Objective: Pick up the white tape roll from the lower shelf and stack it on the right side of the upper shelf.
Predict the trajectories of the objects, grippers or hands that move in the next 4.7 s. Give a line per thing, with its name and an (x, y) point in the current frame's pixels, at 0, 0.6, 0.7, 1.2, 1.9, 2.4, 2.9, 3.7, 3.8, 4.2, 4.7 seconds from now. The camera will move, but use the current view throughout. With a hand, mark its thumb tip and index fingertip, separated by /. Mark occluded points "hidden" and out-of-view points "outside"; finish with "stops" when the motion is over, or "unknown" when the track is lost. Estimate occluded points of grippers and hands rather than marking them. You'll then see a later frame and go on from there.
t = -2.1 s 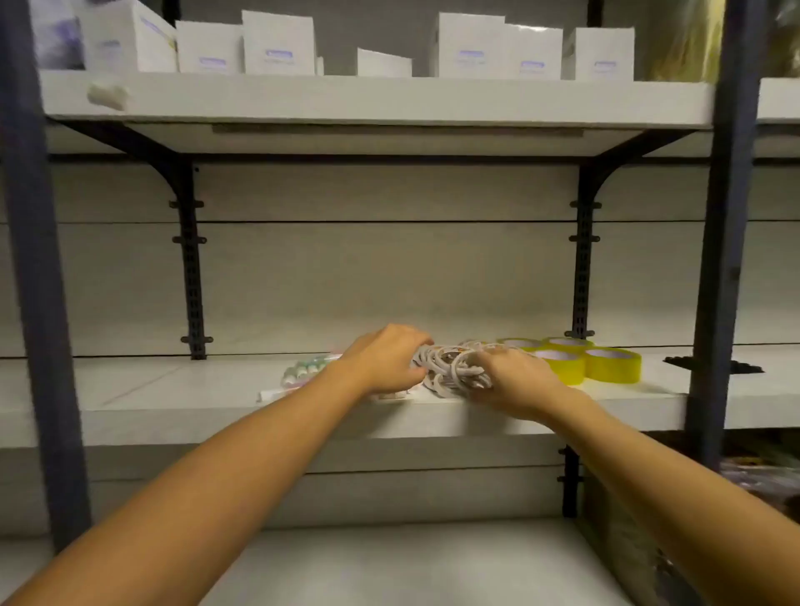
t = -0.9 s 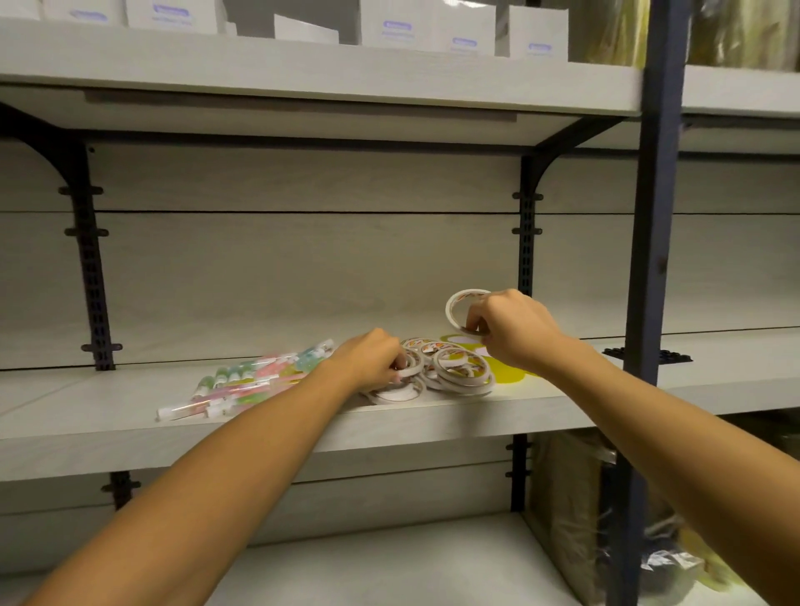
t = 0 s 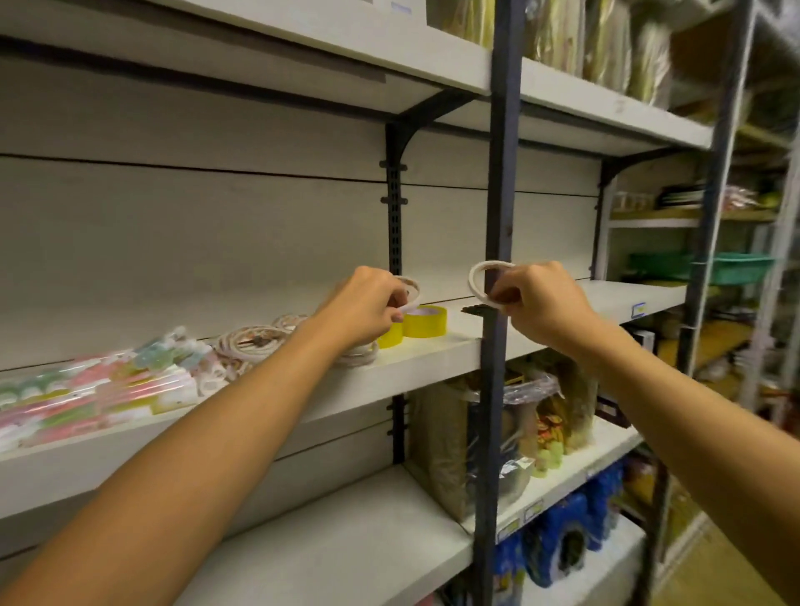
thin white tape roll: (495, 284) (681, 295) (705, 297) (730, 279) (630, 252) (591, 258) (567, 266) (571, 284) stops
thin white tape roll: (399, 295) (578, 286) (596, 281) (623, 286) (576, 260) (563, 268) (546, 283) (550, 289) stops
left hand: (403, 315)/(399, 312) (573, 299)/(580, 296) (592, 293)/(599, 291) (623, 293)/(626, 295) (575, 267)/(575, 268) (563, 273)/(567, 274) (546, 288)/(548, 285) (552, 293)/(554, 296) (553, 293)/(554, 295) (554, 284)/(550, 285) (570, 271)/(556, 265)
right hand: (502, 306)/(490, 296) (689, 314)/(671, 305) (718, 315)/(699, 307) (737, 296)/(721, 289) (636, 264)/(626, 262) (601, 266)/(590, 269) (576, 274)/(567, 276) (576, 287)/(570, 289) (575, 287)/(571, 290) (577, 282)/(566, 280) (601, 276)/(587, 264)

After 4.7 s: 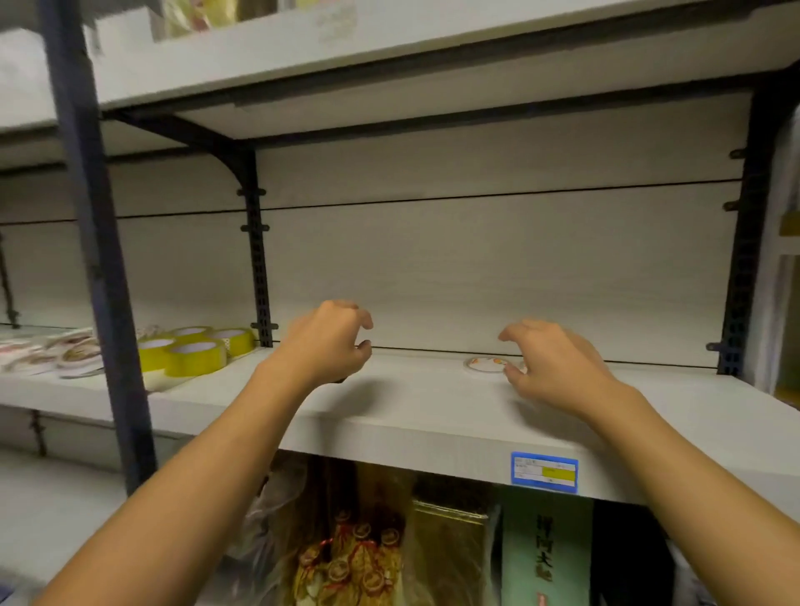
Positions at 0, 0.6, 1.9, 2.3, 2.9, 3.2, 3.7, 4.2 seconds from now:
thin white tape roll: hidden hidden (93, 349) (93, 349) (90, 351) (94, 350) (99, 352) (57, 326)
thin white tape roll: hidden hidden (59, 339) (59, 339) (58, 341) (51, 336) (23, 312) (6, 323)
left hand: (368, 338)/(368, 323) (189, 370)/(197, 350) outside (1, 334)/(18, 321) (44, 359)/(52, 353) (44, 354)/(34, 349) (18, 335)/(14, 331) outside
right hand: (507, 362)/(500, 332) (323, 362)/(321, 328) (24, 351)/(36, 327) (48, 340)/(62, 319) (39, 360)/(66, 345) (41, 366)/(62, 358) (57, 368)/(64, 362) (16, 338)/(11, 335)

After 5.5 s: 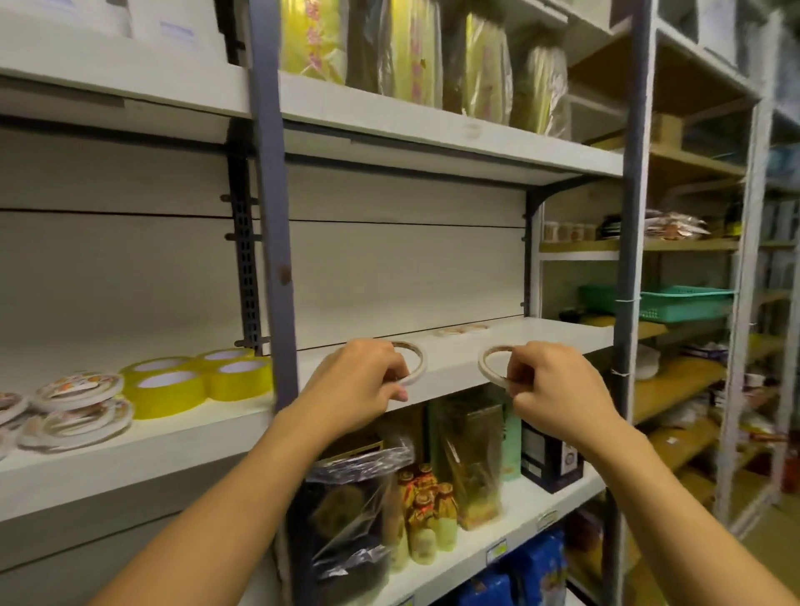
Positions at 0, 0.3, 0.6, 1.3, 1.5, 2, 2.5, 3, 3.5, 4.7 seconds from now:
thin white tape roll: (504, 366) (565, 352) (569, 345) (519, 317) (510, 307) (485, 308) (469, 319) (465, 328) stops
thin white tape roll: (401, 364) (470, 349) (479, 337) (461, 309) (456, 304) (454, 311) (444, 333) stops
left hand: (415, 387)/(411, 376) (489, 368)/(484, 361) (497, 352)/(492, 348) (468, 322)/(465, 320) (466, 317)/(463, 313) (469, 317)/(466, 313) (460, 336)/(456, 331) (462, 337)/(457, 334) (461, 336)/(456, 334) (453, 335)/(436, 325)
right hand: (511, 390)/(507, 384) (575, 368)/(573, 365) (580, 361)/(578, 357) (529, 325)/(526, 322) (523, 313)/(519, 313) (505, 312)/(502, 312) (489, 321)/(489, 319) (482, 330)/(486, 325) (479, 332)/(482, 328) (487, 330)/(473, 309)

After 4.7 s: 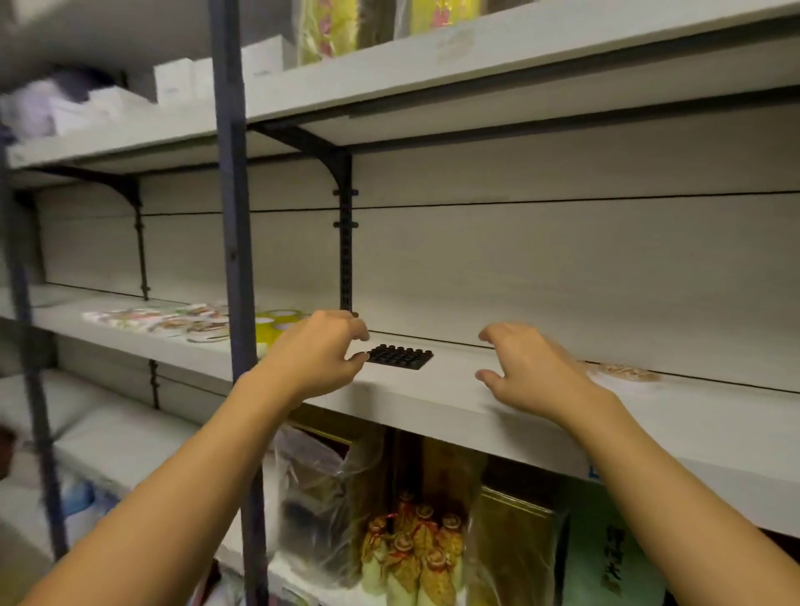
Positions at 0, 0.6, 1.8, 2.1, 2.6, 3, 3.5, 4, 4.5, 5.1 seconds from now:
thin white tape roll: hidden hidden (227, 313) (227, 313) (231, 315) (235, 315) (241, 317) (226, 297) (194, 328) (206, 392)
thin white tape roll: hidden hidden (196, 309) (196, 309) (195, 312) (192, 312) (174, 296) (154, 304) (141, 314) (161, 344)
left hand: (370, 350)/(371, 332) (199, 345)/(208, 327) (146, 314)/(157, 310) (170, 315)/(181, 310) (185, 320)/(193, 318) (182, 319)/(193, 311) (164, 301)/(164, 297) (144, 308)/(145, 305) (133, 330)/(121, 324) (154, 364)/(136, 355)
right hand: (474, 367)/(480, 330) (285, 356)/(291, 321) (186, 311)/(191, 301) (194, 320)/(201, 310) (205, 320)/(210, 313) (209, 317)/(211, 310) (213, 322)/(216, 320) (199, 308)/(195, 306) (151, 344)/(151, 336) (163, 426)/(171, 406)

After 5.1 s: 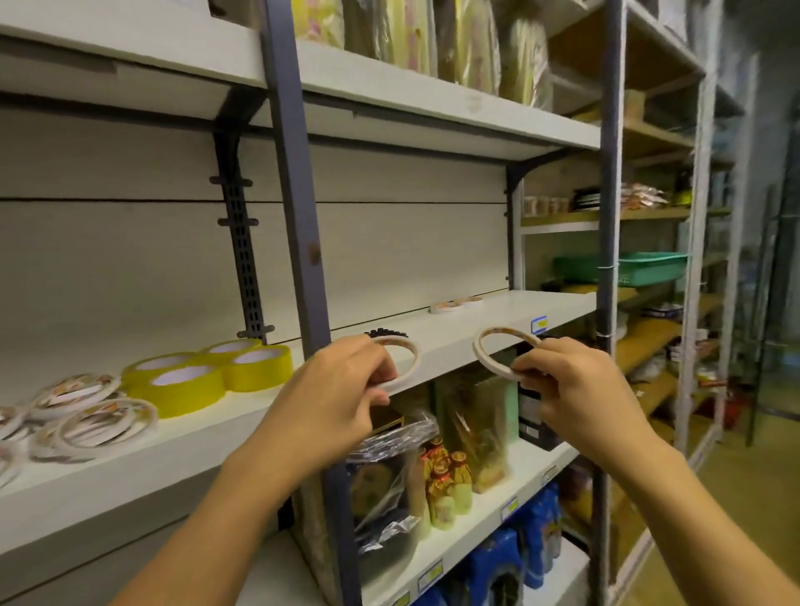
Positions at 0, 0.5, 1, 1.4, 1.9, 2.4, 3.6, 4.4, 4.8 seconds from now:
thin white tape roll: (508, 354) (587, 326) (566, 305) (531, 277) (496, 277) (470, 281) (467, 298) stops
thin white tape roll: (389, 364) (481, 327) (494, 302) (474, 283) (470, 275) (464, 291) (451, 304) (444, 304) (444, 304)
left hand: (387, 394)/(391, 385) (487, 347)/(493, 339) (496, 317)/(500, 311) (469, 298)/(476, 292) (467, 284)/(472, 279) (464, 299)/(467, 294) (456, 312)/(451, 302) (480, 286)/(467, 274) (465, 314)/(444, 297)
right hand: (526, 385)/(513, 372) (605, 351)/(594, 341) (583, 319)/(572, 315) (542, 293)/(535, 288) (511, 287)/(502, 286) (489, 286)/(479, 289) (479, 302)/(475, 301) (517, 282)/(503, 265) (494, 299)/(477, 277)

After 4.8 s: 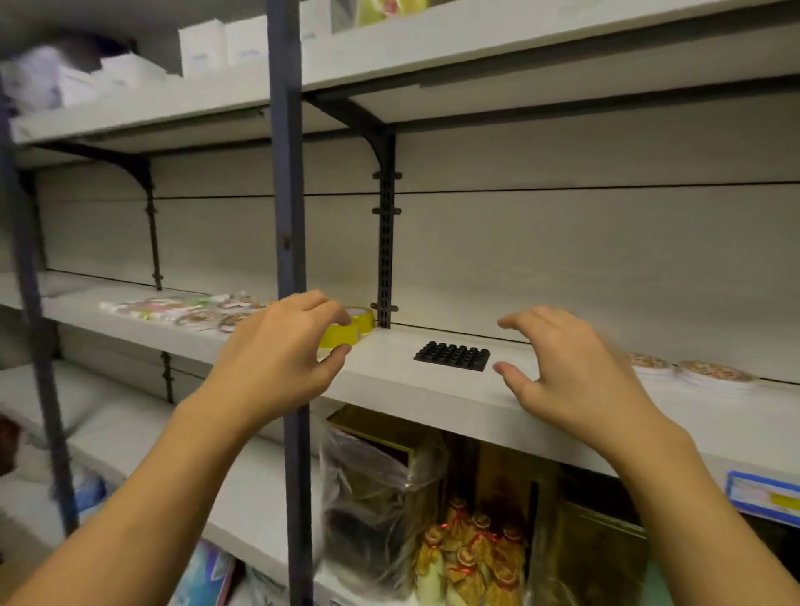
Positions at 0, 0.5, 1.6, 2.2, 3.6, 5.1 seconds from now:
thin white tape roll: hidden hidden (234, 323) (234, 323) (197, 298) (593, 473)
thin white tape roll: hidden hidden (176, 312) (186, 314) (143, 298) (412, 342)
left hand: (355, 344)/(354, 315) (171, 324)/(178, 302) (159, 302)/(168, 294) (197, 325)/(194, 322) (141, 305)/(145, 303) (399, 352)/(402, 348)
right hand: (494, 357)/(495, 312) (281, 344)/(290, 305) (220, 307)/(232, 290) (216, 308)/(230, 293) (193, 319)/(189, 304) (567, 558)/(549, 518)

